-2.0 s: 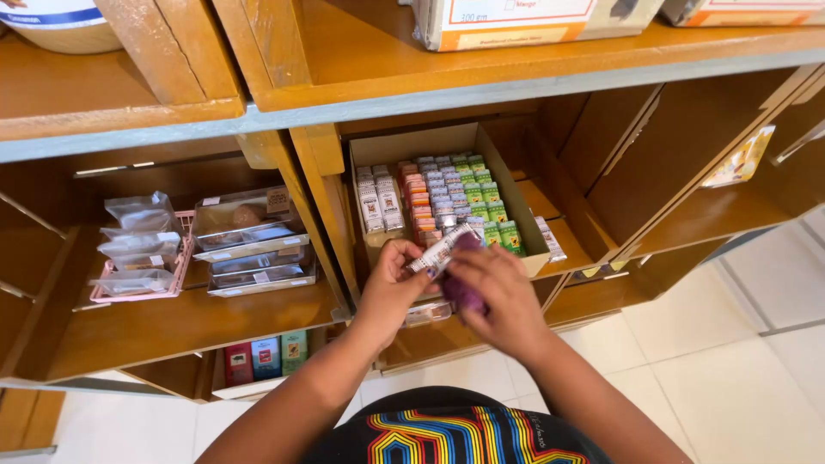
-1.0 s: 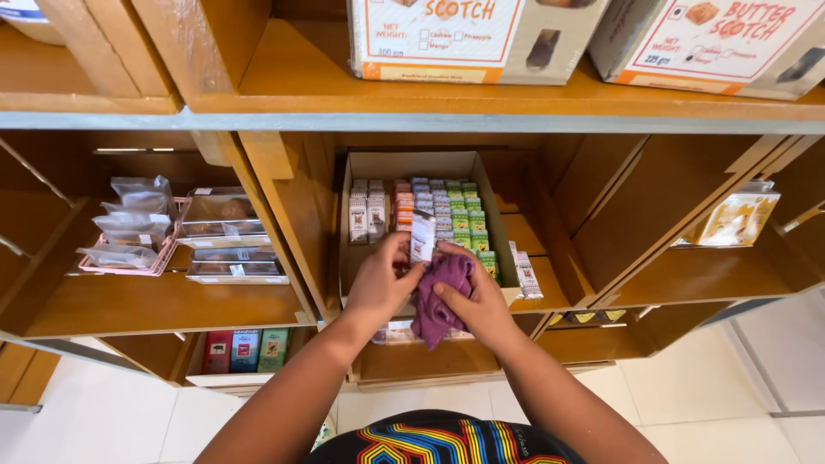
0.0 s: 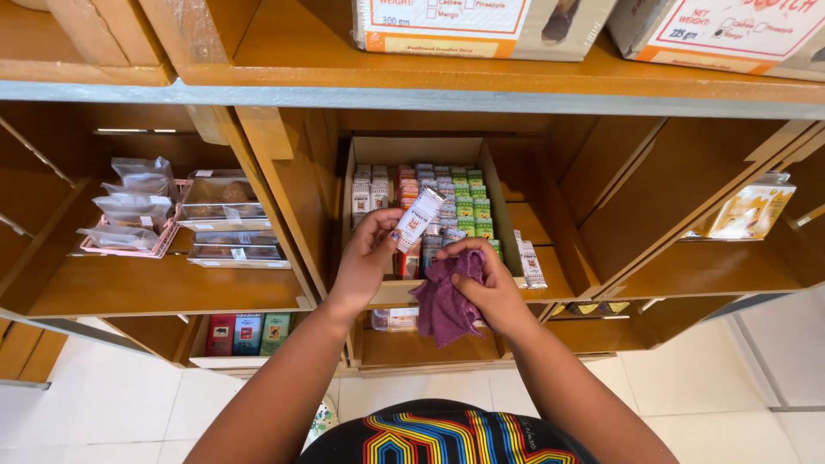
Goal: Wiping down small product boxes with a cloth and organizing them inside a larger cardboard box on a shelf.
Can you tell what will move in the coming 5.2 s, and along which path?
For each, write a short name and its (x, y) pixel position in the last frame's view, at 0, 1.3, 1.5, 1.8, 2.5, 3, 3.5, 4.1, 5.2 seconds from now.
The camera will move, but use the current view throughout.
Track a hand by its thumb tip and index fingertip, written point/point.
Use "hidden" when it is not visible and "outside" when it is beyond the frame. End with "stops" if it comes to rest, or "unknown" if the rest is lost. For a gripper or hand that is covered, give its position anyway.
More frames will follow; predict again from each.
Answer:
purple cloth: (449, 298) (437, 311) (440, 289) (435, 284) (412, 277) (424, 278) (485, 316) (534, 353) (468, 342)
small white wrapped bar: (418, 218) (390, 253) (407, 221) (379, 241) (363, 244) (357, 241) (358, 225) stops
small white wrapped bar: hidden hidden hidden hidden hidden hidden hidden (527, 266) (440, 245)
left hand: (396, 236)/(403, 215) (392, 237)/(389, 209) (392, 250)/(377, 215) (399, 319)/(405, 287) (390, 320)/(399, 292) (387, 318)/(396, 290) (459, 345)/(458, 329) (496, 311)/(505, 295) (447, 259)/(463, 249)
right hand: (454, 278)/(452, 251) (403, 278)/(389, 263) (419, 243)/(408, 229) (387, 251)/(380, 236) (376, 251)/(376, 245) (370, 260)/(367, 257) (474, 270)/(467, 254) (522, 302)/(527, 275) (479, 293)/(481, 283)

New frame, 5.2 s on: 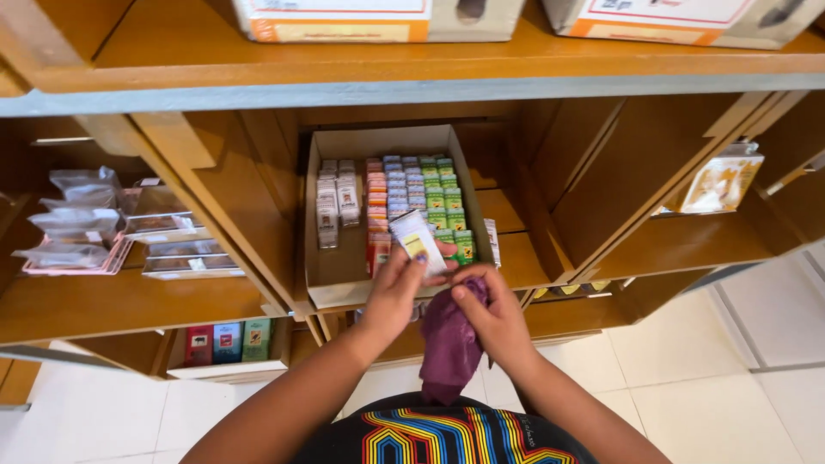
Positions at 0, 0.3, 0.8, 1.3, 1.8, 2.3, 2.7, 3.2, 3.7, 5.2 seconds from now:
purple cloth: (450, 342) (441, 265) (450, 257) (447, 261) (427, 271) (440, 267) (448, 275) (434, 268) (382, 274) (394, 327)
small white wrapped bar: (418, 244) (427, 233) (428, 234) (422, 228) (412, 237) (419, 232) (434, 240) (400, 235) (379, 223) (383, 216)
left hand: (422, 259)/(439, 247) (411, 246)/(416, 240) (420, 249)/(423, 240) (408, 246)/(407, 225) (409, 253)/(410, 235) (409, 251)/(408, 233) (425, 266)/(419, 244) (380, 290)/(375, 261) (371, 295)/(354, 239) (383, 340)/(400, 311)
right hand: (458, 291)/(460, 281) (446, 245)/(468, 211) (448, 229)/(479, 187) (448, 250)/(463, 216) (435, 261)/(428, 221) (453, 255)/(448, 205) (443, 237)/(446, 223) (407, 222)/(408, 210) (397, 234)/(398, 209) (384, 194)/(376, 185)

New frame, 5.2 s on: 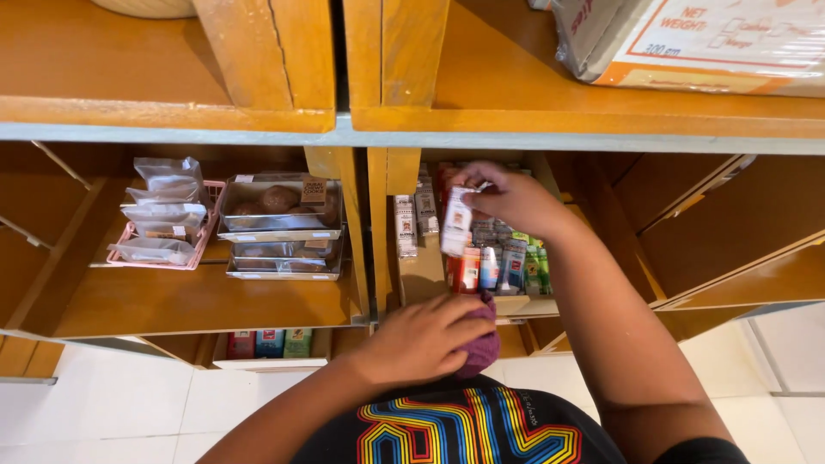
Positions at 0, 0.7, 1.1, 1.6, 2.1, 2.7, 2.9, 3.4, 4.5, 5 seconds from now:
purple cloth: (478, 343) (482, 337) (480, 336) (479, 335) (479, 334) (480, 334) (482, 335) (554, 328) (586, 330) (590, 346)
small white wrapped bar: (458, 222) (431, 238) stops
left hand: (465, 355)/(486, 326) (464, 348)/(477, 326) (459, 348)/(473, 327) (459, 348)/(472, 328) (459, 348)/(471, 328) (459, 346)/(473, 327) (465, 345)/(477, 325) (531, 342)/(545, 317) (566, 376)/(570, 355) (575, 372)/(579, 357)
right hand: (465, 200)/(455, 189) (435, 212)/(436, 199) (443, 227)/(445, 216) (427, 232)/(440, 223) (444, 226)/(442, 220) (450, 198)/(458, 191) (491, 175)/(492, 163) (560, 338)/(573, 287) (554, 294)/(548, 246) (556, 310)/(572, 272)

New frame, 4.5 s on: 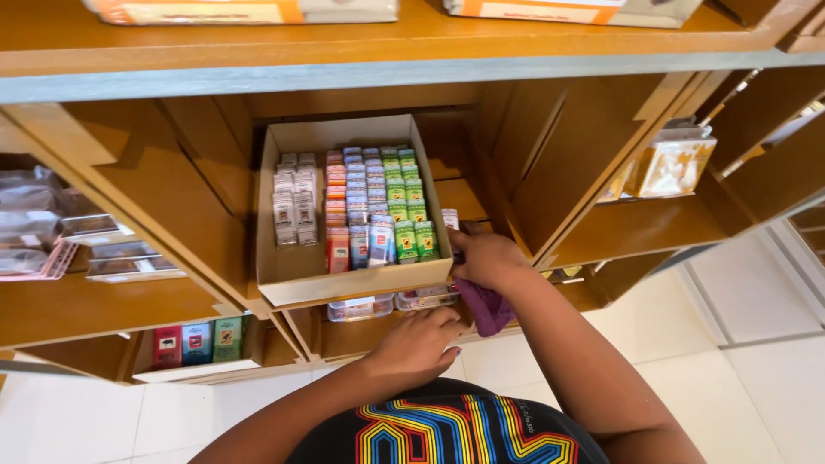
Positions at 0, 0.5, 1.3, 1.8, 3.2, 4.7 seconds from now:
purple cloth: (486, 307) (488, 322) (374, 288) (359, 328) (361, 328) (380, 321)
left hand: (456, 353)/(463, 331) (459, 347)/(466, 333) (375, 305)/(354, 238) (373, 336)/(363, 319) (371, 334)/(360, 320) (383, 337)/(379, 314)
right hand: (453, 274)/(447, 228) (453, 290)/(470, 251) (351, 248)/(347, 233) (321, 211)/(298, 200) (328, 192)/(301, 183) (356, 209)/(341, 184)

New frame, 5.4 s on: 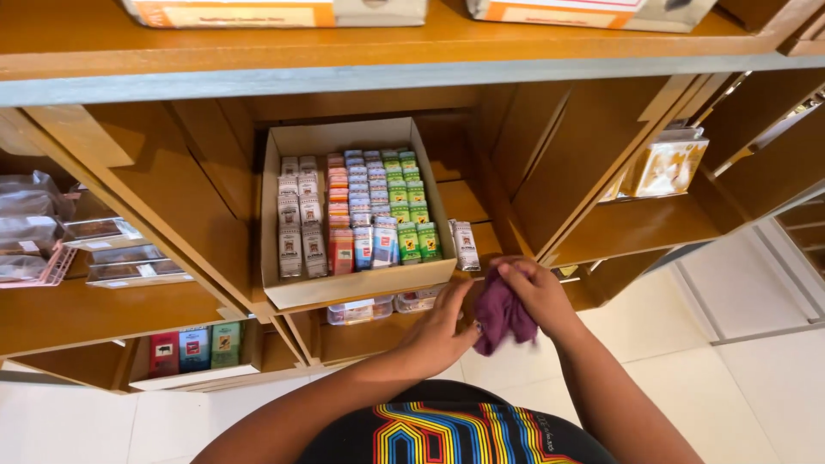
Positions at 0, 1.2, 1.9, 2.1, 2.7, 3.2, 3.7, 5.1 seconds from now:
purple cloth: (501, 313) (511, 357) (432, 317) (394, 303) (356, 207) (385, 236) (408, 265) (421, 248)
small white wrapped bar: (468, 246) (514, 288) (415, 246) (368, 239) (352, 255) (340, 240) hidden (374, 228)
small white wrapped bar: (458, 245) (500, 285) (391, 246) (344, 239) (338, 259) (335, 238) (384, 299) (319, 244)
left hand: (480, 328)/(466, 277) (500, 309)/(509, 300) (398, 273)/(397, 259) (351, 266)/(348, 244) (353, 272)/(353, 249) (374, 272)/(372, 243) (395, 296)/(387, 263) (322, 254)/(327, 245)
right hand: (501, 273)/(497, 267) (522, 325)/(516, 308) (416, 267)/(423, 195) (376, 244)/(374, 206) (368, 241)/(364, 208) (401, 294)/(377, 271) (419, 262)/(423, 256) (397, 212)/(394, 197)

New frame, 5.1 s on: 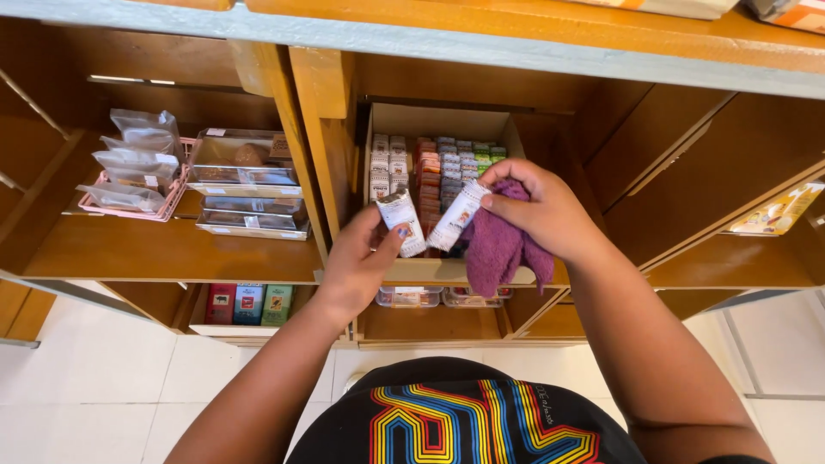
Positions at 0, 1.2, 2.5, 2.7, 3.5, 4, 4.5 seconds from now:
purple cloth: (503, 242) (465, 256) (461, 261) (486, 238) (466, 269) (489, 267) (468, 233)
small white wrapped bar: (459, 215) (398, 202) hidden hidden hidden hidden hidden
small white wrapped bar: (401, 223) (394, 248) (389, 232) (393, 234) (390, 225) (403, 226) (422, 209)
left hand: (404, 233)/(407, 225) (391, 255)/(386, 231) (388, 233)/(387, 210) (391, 238)/(393, 216) (386, 226)/(387, 203) (400, 230)/(386, 185) (405, 234)/(391, 211)
right hand: (485, 203)/(484, 188) (431, 225)/(418, 209) (420, 218)/(407, 210) (462, 203)/(437, 182) (432, 227)/(426, 208) (444, 234)/(436, 223) (448, 189)/(445, 182)

